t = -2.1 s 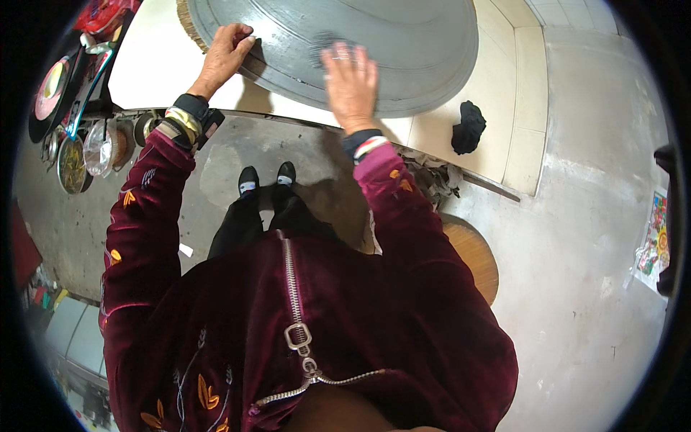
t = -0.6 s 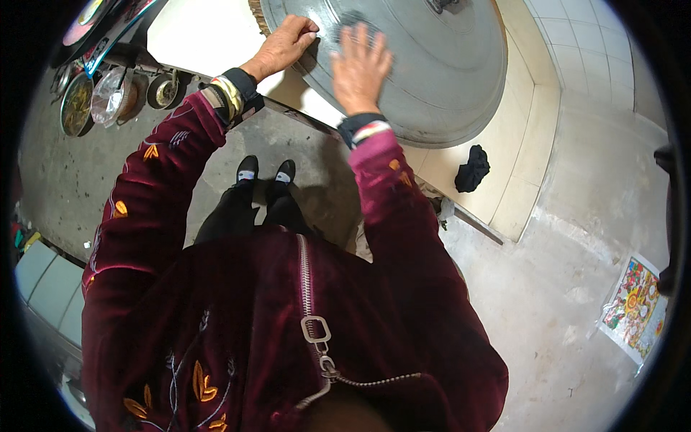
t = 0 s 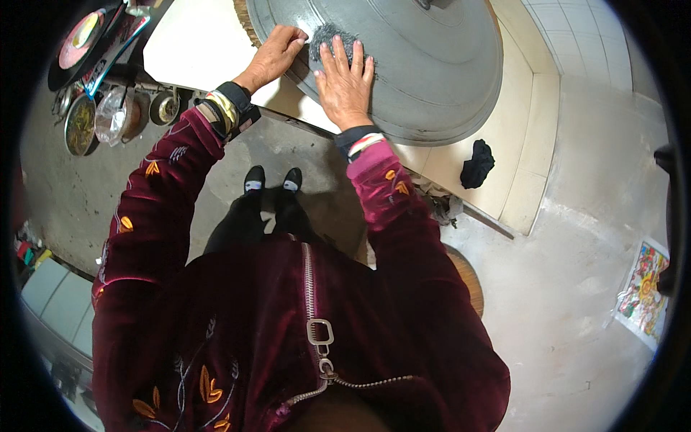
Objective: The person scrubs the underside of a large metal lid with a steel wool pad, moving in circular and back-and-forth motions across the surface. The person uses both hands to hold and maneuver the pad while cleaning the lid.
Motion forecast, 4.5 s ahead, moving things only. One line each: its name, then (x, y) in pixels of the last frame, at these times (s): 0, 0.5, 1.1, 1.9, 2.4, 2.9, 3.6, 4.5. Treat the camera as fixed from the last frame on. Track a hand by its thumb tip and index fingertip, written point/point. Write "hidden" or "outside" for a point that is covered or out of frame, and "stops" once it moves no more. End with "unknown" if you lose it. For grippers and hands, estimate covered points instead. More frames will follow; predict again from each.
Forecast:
steel wool pad: (331, 43) (329, 15) (330, 53) (481, 54) (457, 76) (438, 78) (449, 44) hidden
left hand: (302, 41)/(303, 35) (299, 34)/(299, 34) (293, 37)/(294, 40) (267, 35)/(261, 38) (261, 36)/(252, 36) (272, 44)/(262, 36) (293, 76)/(276, 52) (305, 80)/(288, 54)
right hand: (318, 75)/(323, 49) (317, 44)/(325, 19) (314, 81)/(322, 55) (471, 57)/(479, 48) (443, 93)/(453, 75) (424, 100)/(434, 77) (443, 66)/(444, 44) unknown

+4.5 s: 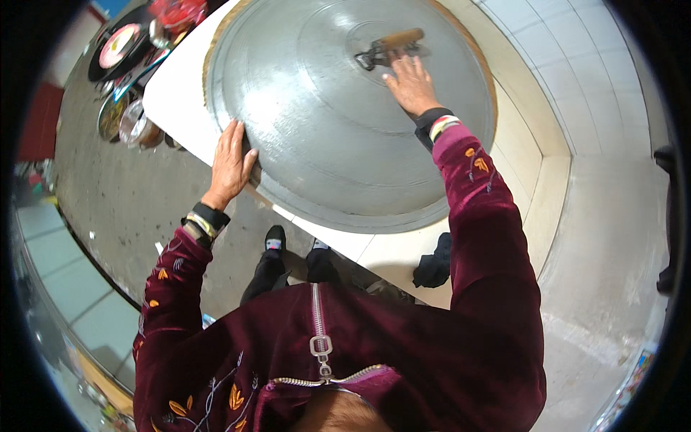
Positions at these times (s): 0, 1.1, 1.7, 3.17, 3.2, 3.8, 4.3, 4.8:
steel wool pad: hidden (283, 70) (282, 134) (363, 188) (356, 184) (363, 172) (377, 168) (468, 150)
left hand: (252, 151)/(240, 123) (268, 150)/(252, 123) (262, 147)/(256, 122) (258, 143)/(255, 126) (258, 143)/(256, 126) (253, 146)/(251, 128) (243, 147)/(241, 126) (238, 149)/(232, 125)

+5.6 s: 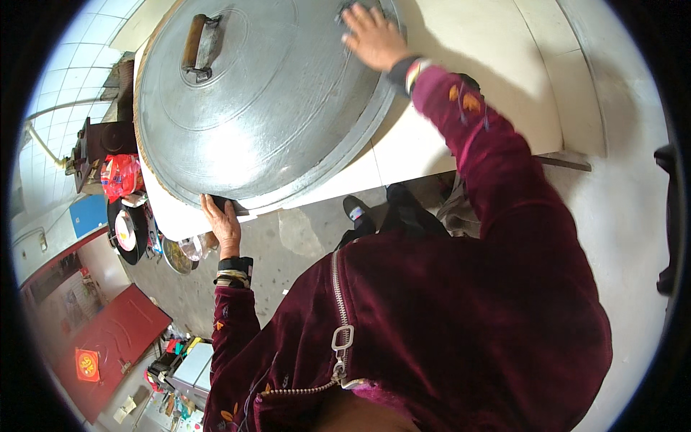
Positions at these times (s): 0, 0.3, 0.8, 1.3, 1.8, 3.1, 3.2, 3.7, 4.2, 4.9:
steel wool pad: (349, 15) (383, 25) (340, 57) (243, 174) (286, 126) (201, 150) (198, 146) (285, 86) outside (284, 35)
left hand: (227, 203)/(206, 193) (228, 201)/(207, 194) (229, 202)/(207, 192) (225, 198)/(207, 188) (293, 138)/(279, 119) (187, 161)/(185, 158) (183, 159)/(179, 156) (284, 105)/(280, 79) outside (275, 54)/(275, 29)
right hand: (344, 39)/(349, 14) (365, 40)/(378, 21) (332, 90)/(335, 56) (258, 202)/(240, 183) (298, 135)/(278, 117) (371, 105)/(351, 82) (372, 105)/(352, 82) (360, 120)/(340, 93) (353, 127)/(334, 102) (354, 132)/(335, 102)

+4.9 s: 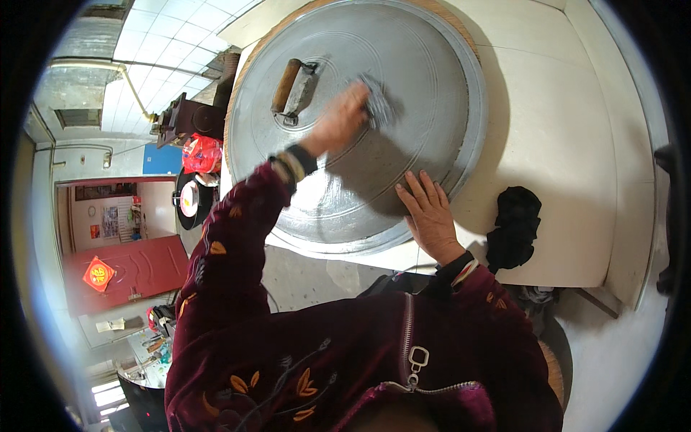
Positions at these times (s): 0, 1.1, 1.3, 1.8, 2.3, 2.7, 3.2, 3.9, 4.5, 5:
steel wool pad: (374, 100) (344, 160) (270, 167) (370, 189) (324, 205) (284, 202) (332, 225) (325, 234) (322, 214) (277, 173)
left hand: (362, 118)/(366, 92) (330, 179)/(332, 152) (272, 179)/(263, 159) (359, 205)/(362, 183) (317, 217)/(315, 201) (281, 207)/(273, 196) (335, 233)/(328, 222) (331, 243)/(317, 234) (320, 219)/(319, 214) (271, 177)/(267, 176)
right hand: (409, 218)/(399, 188) (414, 213)/(403, 183) (415, 212)/(403, 182) (419, 209)/(405, 178) (424, 206)/(410, 178) (428, 205)/(414, 175) (430, 204)/(417, 173) (437, 201)/(423, 168) (437, 202)/(423, 169) (431, 205)/(420, 174)

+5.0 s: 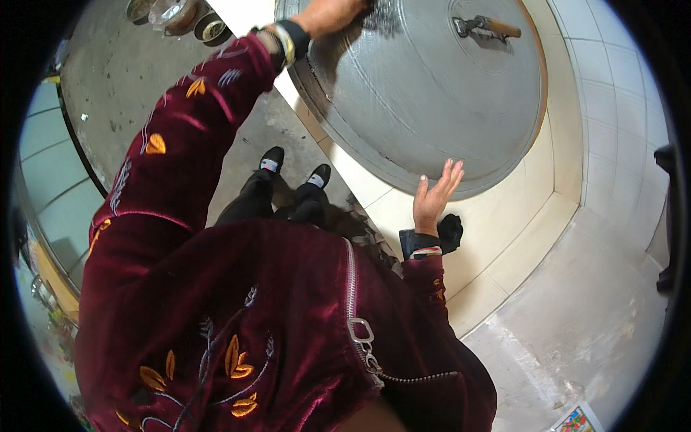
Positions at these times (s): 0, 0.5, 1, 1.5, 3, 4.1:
steel wool pad: (380, 15) (435, 146) (499, 158) (427, 117) (425, 111) hidden
left hand: (369, 7)/(370, 3) (420, 132)/(439, 118) (296, 40)/(292, 26) (295, 39)/(293, 31) (303, 42)/(303, 35) (279, 39)/(280, 32)
right hand: (424, 178)/(450, 160) (431, 174)/(458, 156) (478, 155)/(493, 144) (402, 142)/(401, 116) (409, 125)/(415, 109) (515, 119)/(524, 114)

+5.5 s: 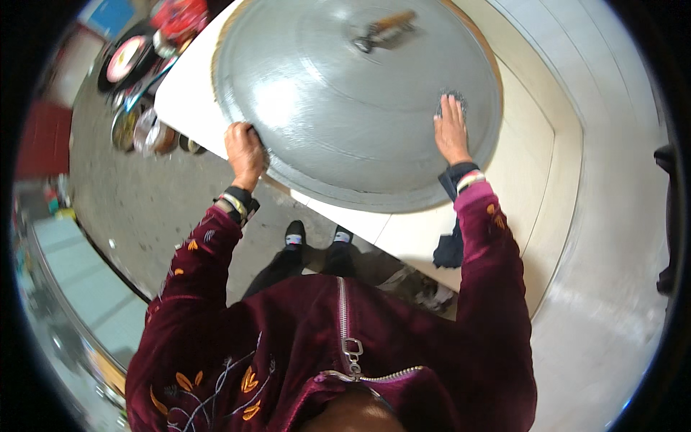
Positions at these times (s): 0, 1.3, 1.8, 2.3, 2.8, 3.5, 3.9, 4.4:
steel wool pad: (452, 105) (254, 68) (250, 91) (249, 61) (273, 21) (328, 10) (327, 77) (347, 27)
left hand: (251, 131)/(249, 125) (229, 103)/(223, 96) (230, 84)/(225, 80) stops
right hand: (434, 116)/(442, 95) (271, 87)/(249, 80) (262, 114)/(242, 108) (257, 85)/(244, 74) (275, 47)/(264, 30) (323, 30)/(318, 12) (329, 114)/(310, 83) (337, 55)/(336, 31)

